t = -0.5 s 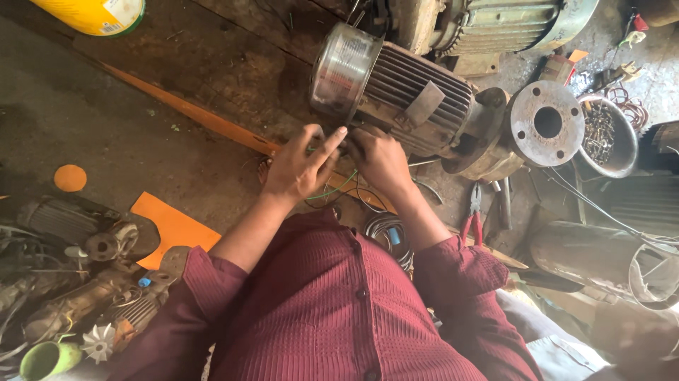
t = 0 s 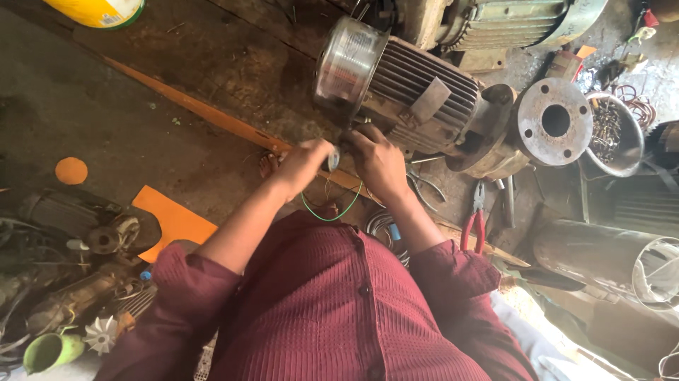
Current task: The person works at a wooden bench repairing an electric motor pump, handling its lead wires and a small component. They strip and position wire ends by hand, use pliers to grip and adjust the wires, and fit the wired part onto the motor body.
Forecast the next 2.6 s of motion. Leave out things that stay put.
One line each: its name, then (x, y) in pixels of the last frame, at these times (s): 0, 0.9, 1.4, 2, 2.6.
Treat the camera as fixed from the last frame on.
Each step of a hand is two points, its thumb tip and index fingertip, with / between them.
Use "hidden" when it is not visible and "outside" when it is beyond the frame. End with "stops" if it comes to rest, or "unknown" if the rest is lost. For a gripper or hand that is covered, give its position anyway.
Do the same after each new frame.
small roll of black electrical tape: (332, 160) (330, 154) (326, 132) (329, 133) (335, 143)
green and yellow motor lead wires: (342, 190) (336, 180) (340, 176) (342, 182) (341, 172)
left hand: (335, 141)/(337, 153) (332, 133)/(333, 149) (330, 148)/(339, 123) (337, 134)/(321, 159) (336, 133)/(326, 154)
right hand: (349, 148)/(343, 135) (342, 153)/(340, 138) (346, 150)/(346, 138) (344, 153)/(347, 142) (347, 162)/(354, 148)

